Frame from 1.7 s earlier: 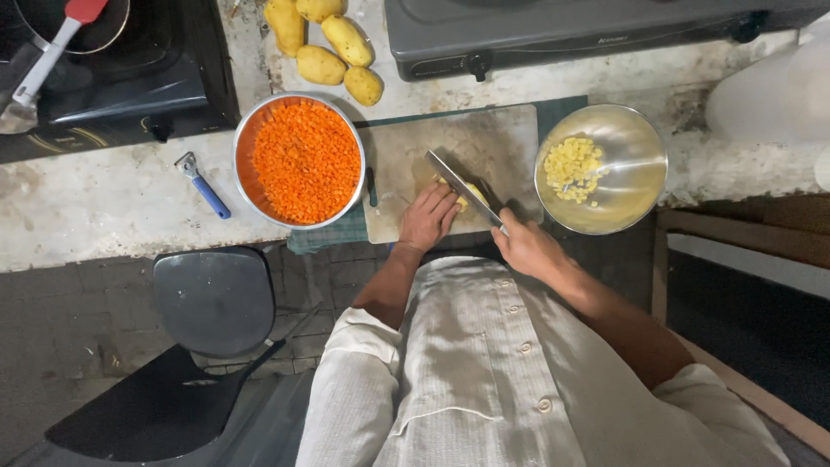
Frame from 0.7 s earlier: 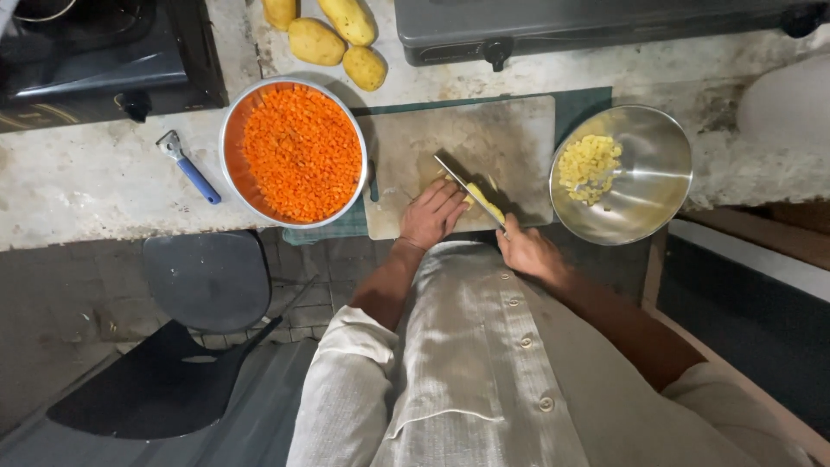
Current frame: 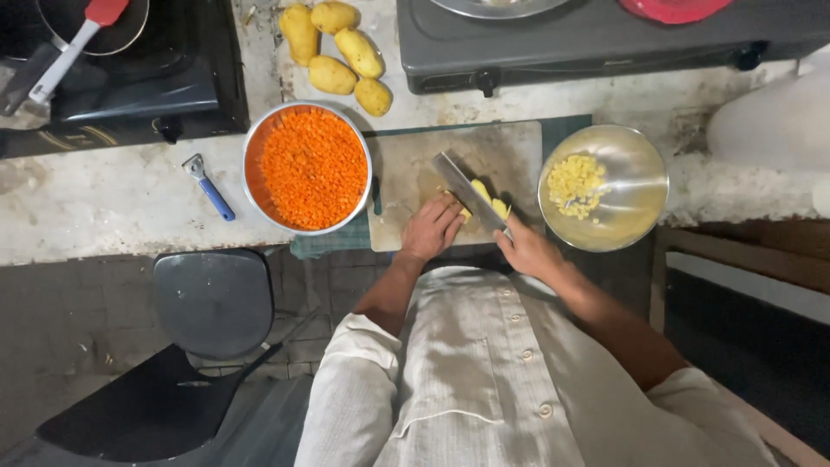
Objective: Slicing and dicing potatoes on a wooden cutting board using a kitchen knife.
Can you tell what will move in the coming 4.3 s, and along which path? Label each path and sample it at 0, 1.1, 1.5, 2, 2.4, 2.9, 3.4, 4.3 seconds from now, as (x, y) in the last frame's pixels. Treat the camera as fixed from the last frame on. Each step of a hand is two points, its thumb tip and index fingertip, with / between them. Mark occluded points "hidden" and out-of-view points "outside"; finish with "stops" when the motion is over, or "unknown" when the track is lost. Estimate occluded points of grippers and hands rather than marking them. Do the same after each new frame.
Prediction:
steel kitchen cleaver: (473, 197) (485, 197) (484, 198) (486, 202) (488, 203) (488, 204) (488, 217) (473, 222)
bunch of yellow potato slices: (472, 201) (477, 199) (478, 200) (478, 199) (480, 199) (480, 196) (478, 185) (485, 182)
left hand: (464, 217)/(462, 206) (485, 230)/(482, 226) (483, 222)/(479, 220) (475, 207)/(473, 203) (470, 216)/(475, 198) (470, 213)/(477, 195) (470, 199)/(474, 185) (503, 219)/(494, 200)
right hand: (493, 233)/(499, 216) (500, 249)/(508, 237) (500, 249)/(509, 238) (501, 251)/(508, 241) (502, 251)/(507, 241) (502, 250)/(509, 242) (504, 254)/(510, 245) (498, 255)/(502, 251)

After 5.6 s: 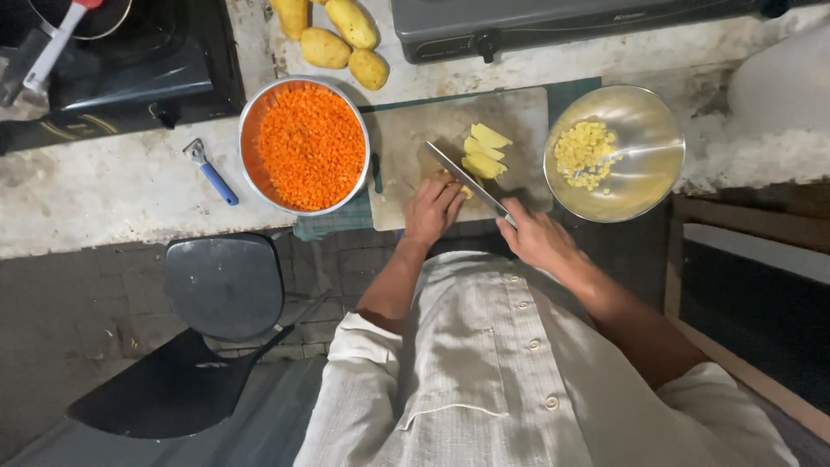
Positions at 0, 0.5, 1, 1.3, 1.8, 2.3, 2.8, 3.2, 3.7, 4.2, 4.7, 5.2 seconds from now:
steel kitchen cleaver: (472, 185) (465, 185) (456, 171) (464, 176) (466, 185) (456, 172) (464, 186) (459, 183) (466, 177) (501, 173) (516, 179) (532, 176)
left hand: (467, 193)/(462, 184) (465, 191)/(462, 186) (465, 192)/(463, 187) (462, 195)/(462, 190) (460, 194)/(462, 189) (459, 193)/(461, 189) (462, 196)/(461, 192) (461, 194)/(461, 192) (464, 196)/(462, 191) (458, 180)/(460, 169) (458, 175)/(470, 155) (460, 191)/(500, 156)
right hand: (500, 225)/(504, 206) (496, 226)/(503, 221) (489, 210)/(496, 202) (495, 218)/(504, 206) (499, 225)/(505, 216) (486, 210)/(493, 200) (494, 225)/(501, 211) (490, 220)/(496, 211) (495, 218)/(506, 209) (520, 223)/(530, 211) (527, 229)/(536, 222) (535, 229)/(545, 223)

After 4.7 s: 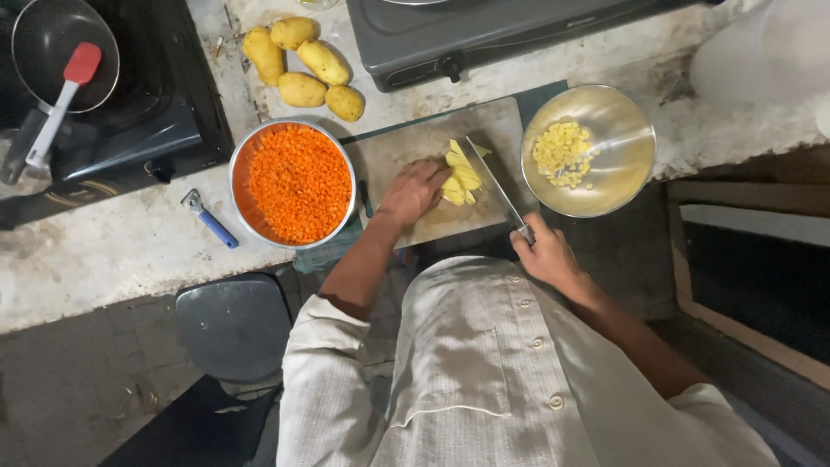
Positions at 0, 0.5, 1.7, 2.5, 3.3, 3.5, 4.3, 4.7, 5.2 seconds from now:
steel kitchen cleaver: (498, 189) (512, 184) (486, 187) (514, 185) (503, 180) (501, 180) (487, 185) (489, 185) (482, 179)
left hand: (442, 192)/(450, 172) (447, 207)/(479, 170) (456, 202)/(459, 178) (473, 192)/(481, 147) (462, 200)/(462, 148) (461, 201)/(462, 154) (462, 196)/(459, 165) (460, 217)/(422, 157) (469, 202)/(443, 172)
right hand: (515, 236)/(523, 227) (523, 235)/(532, 227) (507, 236)/(515, 228) (522, 236)/(528, 231) (508, 230)/(518, 219) (508, 231)/(518, 220) (498, 235)/(506, 226) stops

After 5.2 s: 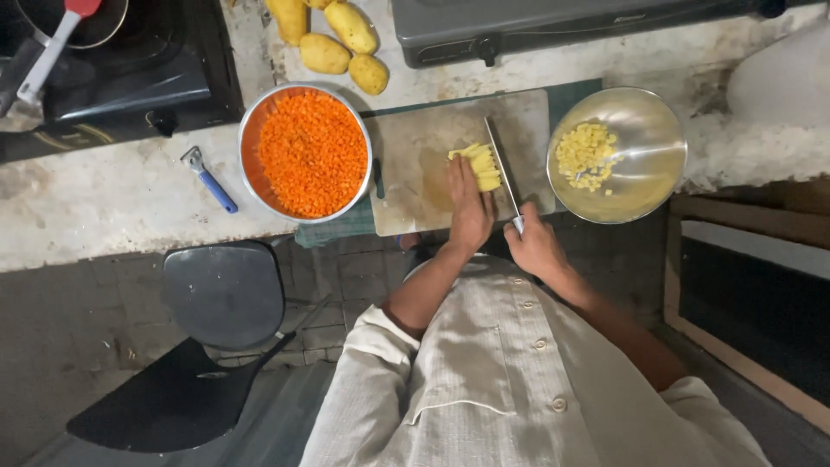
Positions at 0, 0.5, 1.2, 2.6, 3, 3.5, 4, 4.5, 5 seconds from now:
steel kitchen cleaver: (503, 171) (504, 172) (503, 174) (507, 173) (509, 181) (528, 174) (535, 182) (508, 181) (498, 189)
bunch of yellow potato slices: (477, 167) (481, 172) (481, 174) (477, 176) (478, 177) (469, 177) (487, 183) (478, 181) (478, 180)
left hand: (487, 193)/(465, 159) (485, 196)/(483, 146) (491, 196)/(482, 153) (488, 197)/(468, 161) (492, 193)/(470, 158) (506, 186)/(498, 177) (517, 142)/(516, 140) (478, 176)/(478, 173) (487, 200)/(472, 157)
right hand: (509, 226)/(519, 219) (510, 227)/(520, 214) (509, 228)/(520, 214) (515, 223)/(525, 218) (517, 231)/(525, 227) (530, 228)/(539, 224) (533, 237)/(543, 230) (516, 234)/(526, 225) (510, 239)/(518, 229)

